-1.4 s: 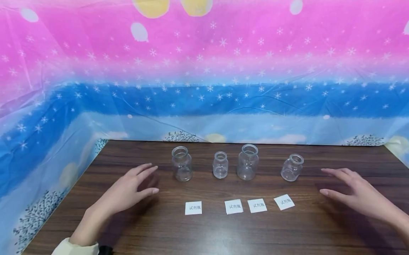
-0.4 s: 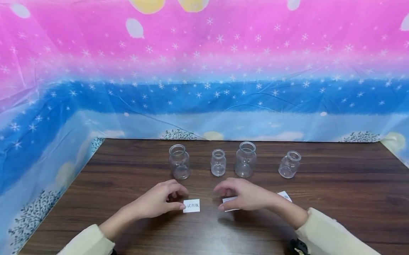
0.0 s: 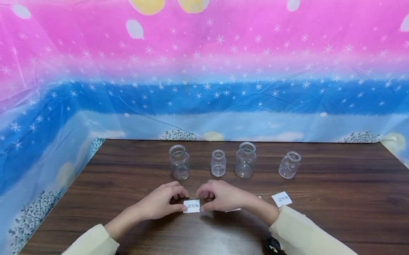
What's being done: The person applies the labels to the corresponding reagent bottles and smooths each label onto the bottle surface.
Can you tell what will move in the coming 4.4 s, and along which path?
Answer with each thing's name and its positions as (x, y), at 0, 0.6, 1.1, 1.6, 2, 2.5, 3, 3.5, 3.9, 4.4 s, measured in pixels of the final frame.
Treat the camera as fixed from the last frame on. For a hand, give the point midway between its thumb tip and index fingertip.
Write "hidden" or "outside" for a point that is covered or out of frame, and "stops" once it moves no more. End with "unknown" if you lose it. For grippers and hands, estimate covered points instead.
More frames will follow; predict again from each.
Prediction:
white printed label: (192, 206) (191, 206) (192, 206) (193, 205) (193, 204) (194, 207) (193, 204) (199, 188) (201, 187) (193, 180)
left hand: (185, 199) (185, 202) (185, 201) (185, 201) (185, 201) (186, 200) (185, 196) (188, 183) (188, 184) (182, 179)
right hand: (196, 200) (194, 201) (194, 201) (195, 201) (195, 200) (197, 202) (197, 198) (202, 181) (203, 181) (203, 178)

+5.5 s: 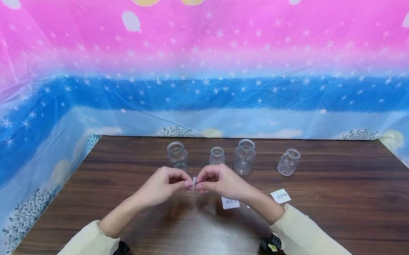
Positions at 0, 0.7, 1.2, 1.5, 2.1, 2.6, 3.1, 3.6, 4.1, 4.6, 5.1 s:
white printed label: (194, 183) (182, 190) (182, 191) (182, 193) (182, 193) (182, 194) (183, 195) (188, 182) (190, 179) (191, 181) (192, 175)
left hand: (189, 183) (177, 186) (177, 189) (177, 190) (177, 189) (178, 189) (178, 187) (180, 177) (185, 182) (185, 182) (181, 176)
right hand: (193, 183) (200, 181) (201, 184) (200, 185) (186, 183) (185, 186) (187, 187) (191, 175) (191, 174) (191, 174) (195, 172)

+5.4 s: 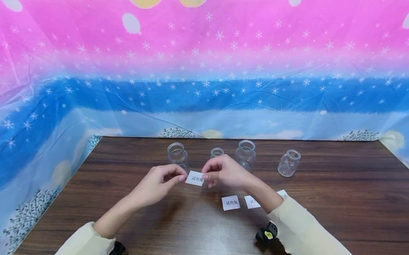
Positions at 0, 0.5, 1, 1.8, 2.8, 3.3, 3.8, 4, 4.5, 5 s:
white printed label: (196, 178) (196, 183) (196, 184) (197, 187) (190, 182) (193, 181) (195, 183) (196, 183) (199, 186) (206, 193)
white label backing paper: hidden hidden hidden hidden hidden hidden hidden hidden (191, 184) (180, 197)
left hand: (184, 176) (186, 176) (187, 178) (188, 181) (187, 179) (190, 180) (191, 181) (191, 181) (184, 178) (170, 188)
right hand: (198, 176) (198, 178) (199, 179) (200, 181) (189, 182) (191, 181) (192, 182) (194, 183) (201, 186) (212, 191)

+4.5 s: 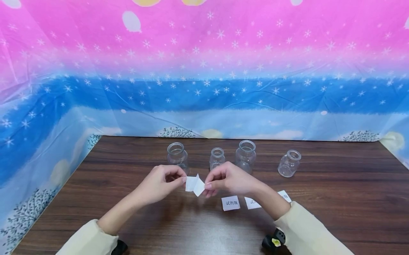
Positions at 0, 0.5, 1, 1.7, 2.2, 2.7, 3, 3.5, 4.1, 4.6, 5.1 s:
white printed label: (199, 186) (206, 193) (204, 182) (198, 179) (195, 178) (195, 174) (196, 175) (195, 176) (189, 175) (183, 174) (180, 173)
white label backing paper: (190, 184) (179, 197) (178, 205) stops
left hand: (183, 178) (170, 188) (179, 179) (191, 182) (192, 181) (188, 176) (188, 178) (185, 173) (179, 174) (173, 173) (170, 172)
right hand: (201, 186) (212, 192) (208, 183) (197, 179) (195, 178) (200, 173) (200, 174) (200, 175) (194, 173) (187, 172) (184, 172)

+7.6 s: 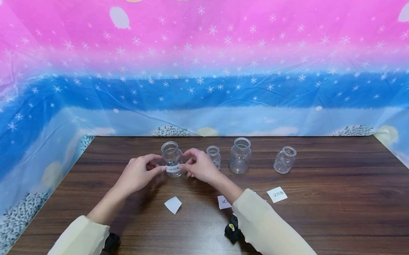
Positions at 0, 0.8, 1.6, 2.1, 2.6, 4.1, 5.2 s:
left hand: (163, 161) (162, 163) (164, 165) (163, 166) (161, 170) (215, 197) (218, 198)
right hand: (178, 160) (179, 161) (179, 161) (179, 161) (189, 171) (229, 196) (228, 197)

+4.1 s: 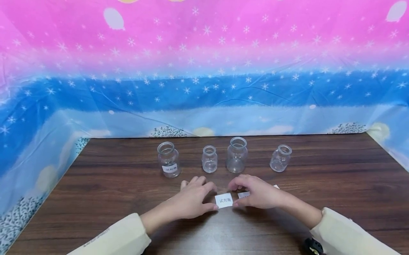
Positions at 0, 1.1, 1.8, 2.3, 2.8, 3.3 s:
left hand: (212, 196) (216, 198) (215, 198) (216, 194) (215, 193) (212, 185)

